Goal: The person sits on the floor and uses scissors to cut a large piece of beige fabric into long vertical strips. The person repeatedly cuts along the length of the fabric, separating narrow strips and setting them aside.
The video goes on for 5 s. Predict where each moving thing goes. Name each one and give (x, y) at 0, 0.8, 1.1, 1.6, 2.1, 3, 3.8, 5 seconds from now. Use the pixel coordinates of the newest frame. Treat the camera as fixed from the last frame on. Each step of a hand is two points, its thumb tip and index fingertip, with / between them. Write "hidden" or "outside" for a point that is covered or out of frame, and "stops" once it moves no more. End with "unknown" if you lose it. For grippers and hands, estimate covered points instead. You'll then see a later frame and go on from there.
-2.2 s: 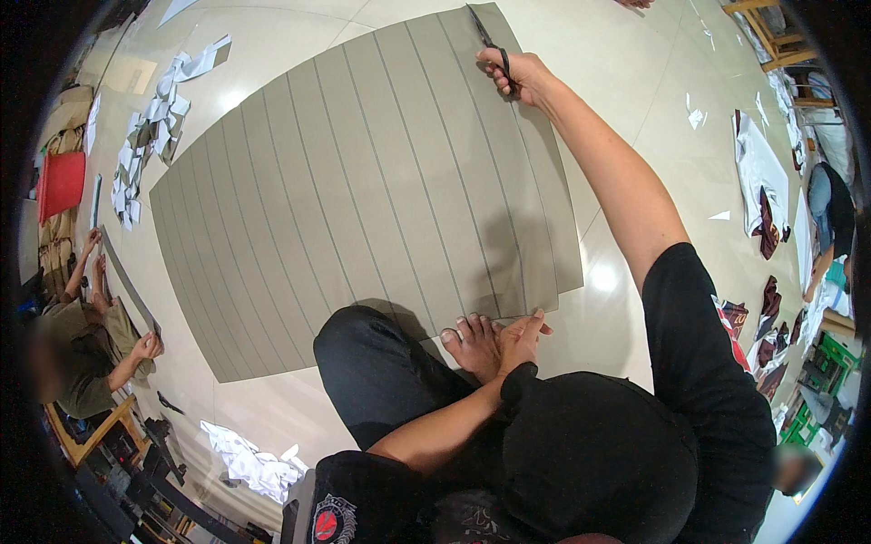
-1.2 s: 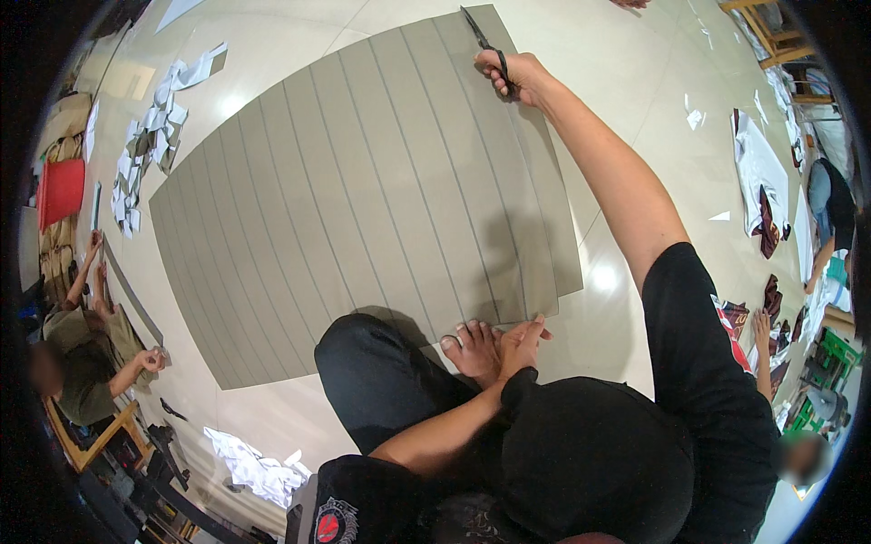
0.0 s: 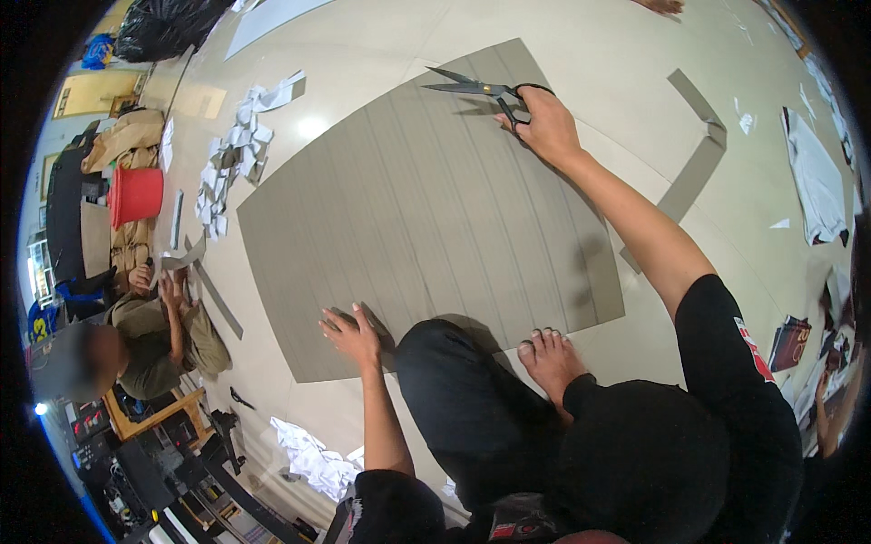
black-handled scissors: (490, 90) (523, 72) (492, 122) (512, 62) (606, 205) (656, 292) (656, 288) (621, 359)
large beige striped fabric: (425, 224) (422, 219) (431, 219) (435, 195) (442, 211) (504, 239) (487, 219) (505, 241)
left hand: (355, 307)/(324, 307) (370, 273)/(337, 269) (367, 287)/(334, 284) (372, 255)/(340, 245) (387, 311)/(354, 297) (517, 320)/(518, 302) (593, 313)/(597, 325) (612, 322)/(608, 326)
right hand: (502, 117)/(524, 94) (528, 99)/(552, 81) (502, 148)/(524, 118) (517, 89)/(541, 70) (600, 227)/(627, 211) (650, 316)/(671, 306) (632, 321)/(639, 318) (616, 382)/(607, 395)

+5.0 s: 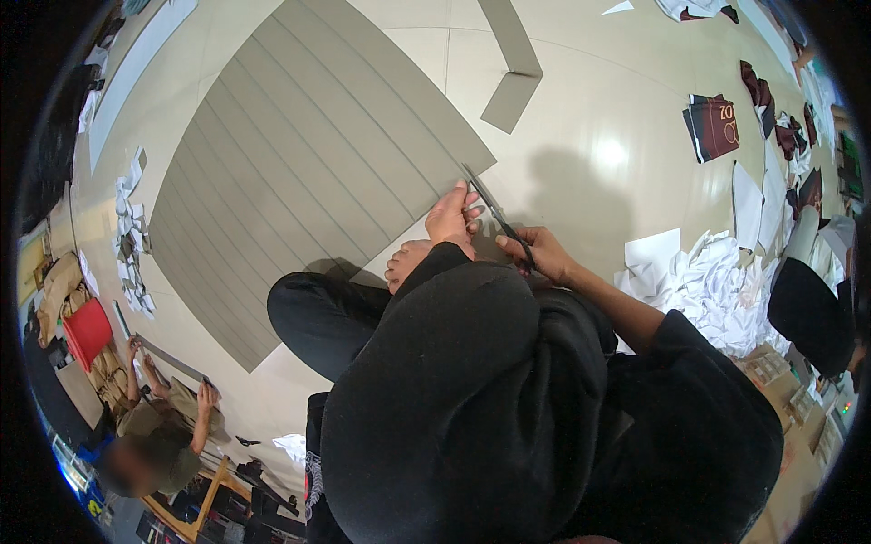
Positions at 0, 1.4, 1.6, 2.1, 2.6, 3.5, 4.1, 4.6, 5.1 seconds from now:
black-handled scissors: (497, 214) (500, 214) (500, 214) (501, 215) (492, 201) (485, 191) (487, 192) (487, 192) (479, 181)
right hand: (502, 239)/(508, 257) (499, 238)/(515, 253) (499, 239)/(513, 253) (501, 239)/(515, 252) (494, 227)/(508, 239) (488, 218)/(502, 231) (490, 220)/(503, 232) (491, 221)/(507, 232) (484, 207)/(498, 220)

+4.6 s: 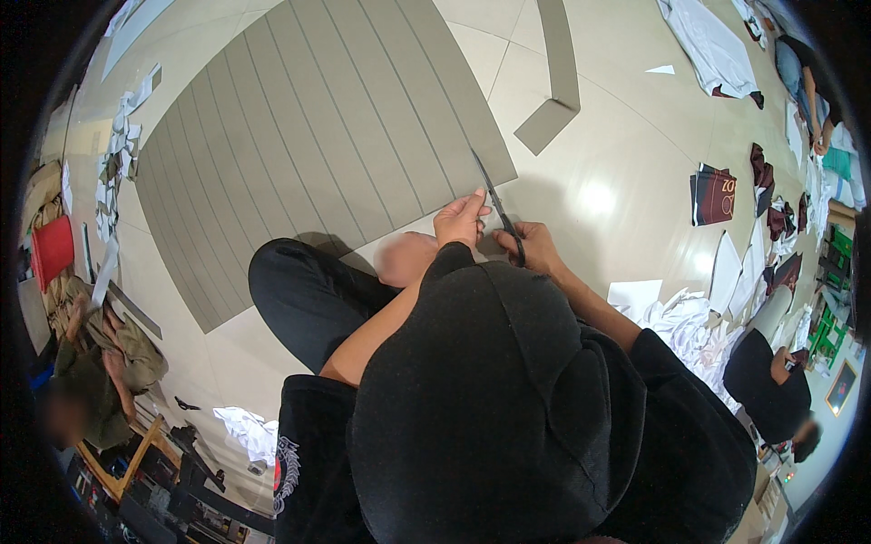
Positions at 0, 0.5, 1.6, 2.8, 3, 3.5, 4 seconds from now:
black-handled scissors: (498, 205) (494, 193) (493, 192) (485, 168) stops
right hand: (496, 233)/(507, 248) (493, 219)/(501, 234) (489, 216)/(498, 230) (484, 196)/(491, 209) stops

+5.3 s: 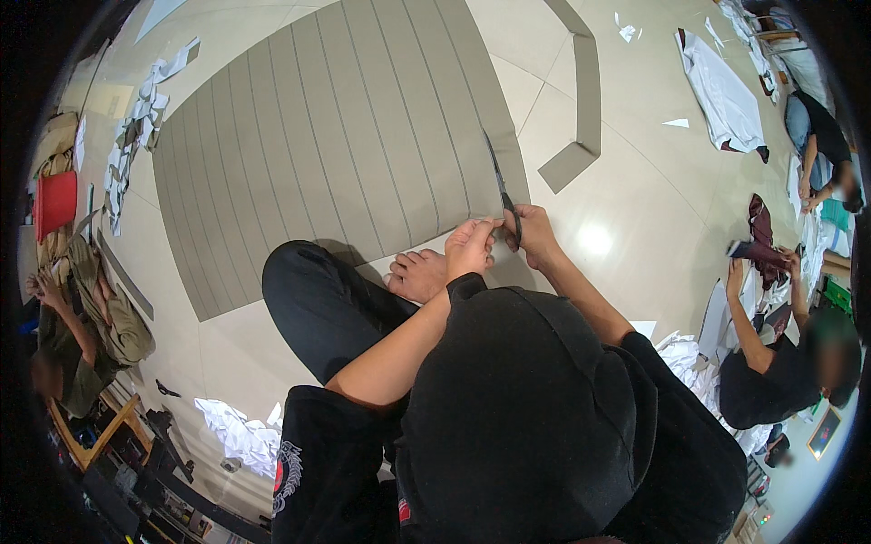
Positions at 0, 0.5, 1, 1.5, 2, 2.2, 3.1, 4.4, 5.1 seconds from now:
black-handled scissors: (504, 189) (500, 179) (498, 173) (499, 174) (498, 175) (497, 172) (495, 160) (492, 147) (492, 147)
right hand: (500, 211)/(501, 225) (501, 201)/(507, 220) (497, 191)/(506, 209) (496, 193)/(506, 210) (496, 197)/(503, 212) (498, 192)/(502, 211) (492, 177)/(498, 194) (489, 165)/(499, 182) (488, 166)/(495, 181)

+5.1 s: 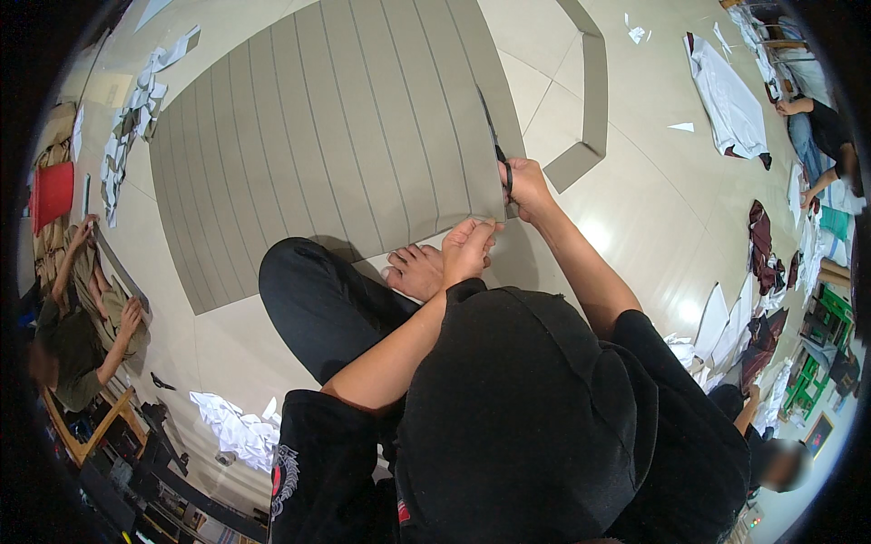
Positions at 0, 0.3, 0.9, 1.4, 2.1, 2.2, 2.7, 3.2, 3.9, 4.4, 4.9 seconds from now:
black-handled scissors: (497, 144) (495, 139) (493, 131) (492, 132) (488, 118) (488, 118) (488, 118) (487, 116) (484, 104) stops
right hand: (492, 163)/(499, 179) (491, 155)/(500, 173) (487, 146)/(499, 165) (488, 150)/(497, 164) (482, 134)/(493, 150) (483, 134)/(493, 149) (483, 135)/(494, 149) (482, 132)/(491, 147) (478, 120)/(489, 134) stops

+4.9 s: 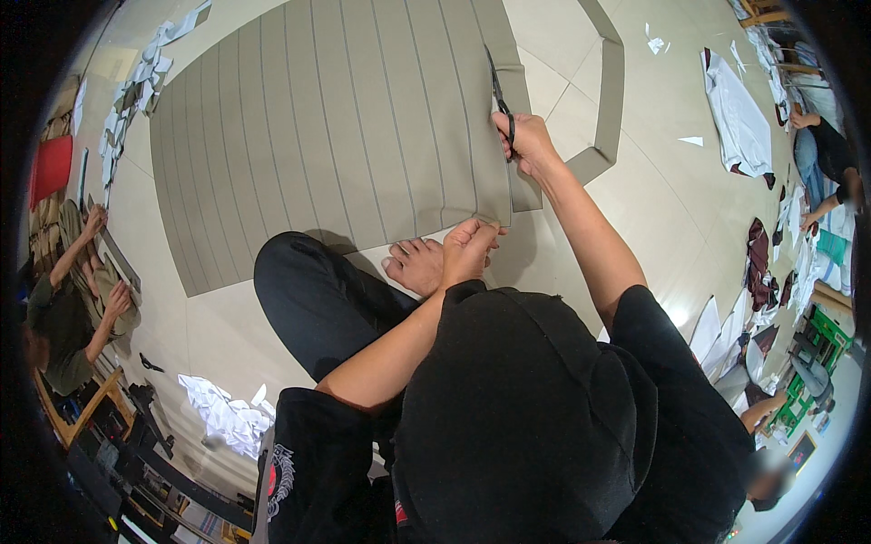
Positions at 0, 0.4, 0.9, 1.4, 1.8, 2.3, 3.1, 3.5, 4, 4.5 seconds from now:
black-handled scissors: (501, 101) (500, 90) (498, 85) (497, 86) (497, 86) (497, 82) (494, 76) (492, 72) (492, 62) (492, 65)
right hand: (492, 117)/(503, 131) (492, 107)/(500, 120) (490, 103)/(500, 116) (490, 104)/(500, 116) (490, 106)/(501, 117) (488, 98)/(499, 111) (485, 92)/(496, 102) (483, 88)/(493, 101) (482, 78)/(492, 89) (482, 80)/(493, 90)

